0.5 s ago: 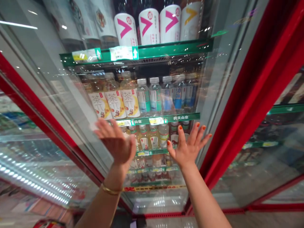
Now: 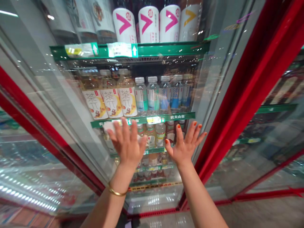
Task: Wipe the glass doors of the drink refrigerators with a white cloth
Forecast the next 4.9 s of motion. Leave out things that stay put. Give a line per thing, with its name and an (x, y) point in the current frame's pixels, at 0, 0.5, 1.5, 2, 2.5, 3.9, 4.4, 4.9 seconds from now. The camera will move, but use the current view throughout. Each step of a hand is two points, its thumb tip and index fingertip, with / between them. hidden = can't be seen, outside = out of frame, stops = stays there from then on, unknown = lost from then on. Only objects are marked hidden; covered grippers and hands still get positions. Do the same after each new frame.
white cloth: (116, 129) (134, 131) (166, 137) (167, 136) (111, 145) hidden (103, 130) (115, 113)
right hand: (167, 138)/(178, 126) (169, 139)/(186, 129) (172, 163)/(194, 153) (186, 162)/(202, 150) (178, 150)/(183, 142) (168, 142)/(178, 131) (169, 143)/(178, 132) (178, 146)/(186, 134)

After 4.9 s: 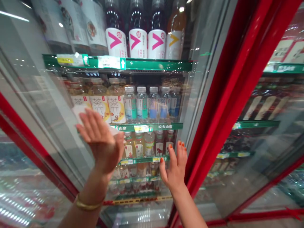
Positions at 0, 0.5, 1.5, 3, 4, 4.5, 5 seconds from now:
white cloth: (95, 120) (114, 126) (178, 143) (171, 137) (151, 121) (154, 120) (145, 133)
left hand: (127, 137)/(102, 119) (135, 143)/(121, 125) (110, 154)/(95, 140) (120, 149)/(104, 137) (118, 147)/(101, 136) (117, 146)/(101, 136) (117, 145)/(100, 135)
right hand: (162, 157)/(168, 145) (159, 156)/(171, 147) (150, 154)/(166, 139) (159, 142)/(171, 130) (140, 136)/(152, 117) (139, 141)/(141, 123) (138, 149)/(134, 134)

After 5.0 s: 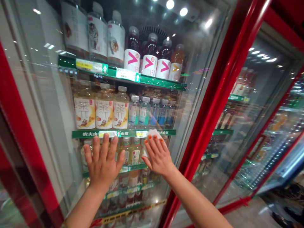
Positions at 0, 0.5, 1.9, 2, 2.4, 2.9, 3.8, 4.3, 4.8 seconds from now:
white cloth: (153, 138) (154, 140) (154, 142) (167, 134) (177, 150) (174, 151) (172, 147) (166, 141) (142, 135)
left hand: (123, 150)/(116, 138) (112, 157)/(106, 146) (96, 172)/(79, 162) (103, 168)/(89, 159) (126, 157)/(122, 143) (124, 157)/(121, 144) (124, 155)/(122, 144) (124, 154)/(122, 143) (121, 157)/(118, 146)
right hand: (143, 154)/(146, 138) (141, 155)/(145, 139) (140, 151)/(146, 138) (153, 141)/(167, 129) (164, 155)/(178, 147) (160, 157)/(175, 149) (158, 153)/(175, 145) (150, 151)/(165, 140) (134, 154)/(134, 138)

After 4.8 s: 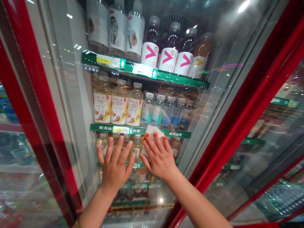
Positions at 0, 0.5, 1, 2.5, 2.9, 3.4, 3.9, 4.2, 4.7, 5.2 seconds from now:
white cloth: (154, 134) (141, 151) (138, 152) (152, 140) (182, 151) (191, 154) (190, 147) (170, 157) (178, 161) (186, 152)
left hand: (132, 154)/(130, 144) (118, 158)/(112, 149) (118, 159)/(111, 149) (108, 174)/(91, 164) (126, 153)/(119, 142) (125, 154)/(119, 144) (124, 153)/(119, 143) (125, 153)/(119, 143) (124, 154)/(119, 143) (124, 156)/(116, 144)
right hand: (145, 153)/(146, 137) (139, 168)/(132, 153) (136, 163)/(123, 156) (142, 148)/(140, 134) (166, 154)/(180, 145) (177, 155)/(197, 150) (174, 151)/(195, 144) (156, 165)/(167, 154) (162, 162)/(177, 153) (170, 156)/(187, 147)

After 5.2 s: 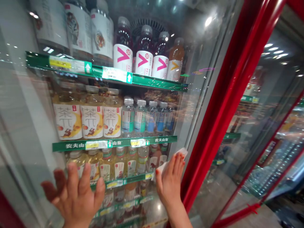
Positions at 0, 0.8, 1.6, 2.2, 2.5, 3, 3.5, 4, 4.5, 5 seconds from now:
white cloth: (172, 160) (149, 164) (125, 148) (120, 156) (89, 137) (81, 148) (67, 154) (67, 174) (31, 155) (52, 130)
left hand: (101, 178)/(86, 166) (101, 175)/(87, 167) (87, 181)/(72, 174) (85, 184)/(62, 176) (84, 185)/(59, 180) (80, 190)/(52, 190) (74, 211)/(48, 209) outside/(22, 222) (77, 159)/(30, 147) (88, 153)/(56, 136)
right hand: (156, 166)/(172, 155) (137, 175)/(143, 161) (116, 169)/(115, 152) (109, 174)/(101, 157) (85, 162)/(59, 142) (80, 171)/(46, 161) (71, 176)/(29, 172) (66, 214)/(47, 195) (153, 165)/(163, 152) (157, 163)/(170, 153)

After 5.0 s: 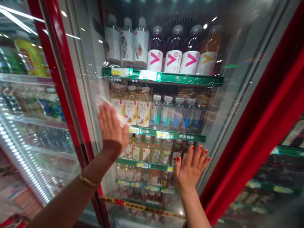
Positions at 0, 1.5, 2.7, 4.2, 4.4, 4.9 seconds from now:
white cloth: (113, 114) (167, 159) (119, 136) (118, 149) (144, 130) (138, 120)
left hand: (129, 133)/(115, 117) (171, 170)/(182, 160) (132, 151)/(117, 139) (131, 152)/(115, 143) (151, 147)/(147, 131) (148, 136)/(141, 117)
right hand: (180, 157)/(194, 149) (186, 174)/(202, 164) (181, 168)/(190, 158) (175, 167)/(183, 156) stops

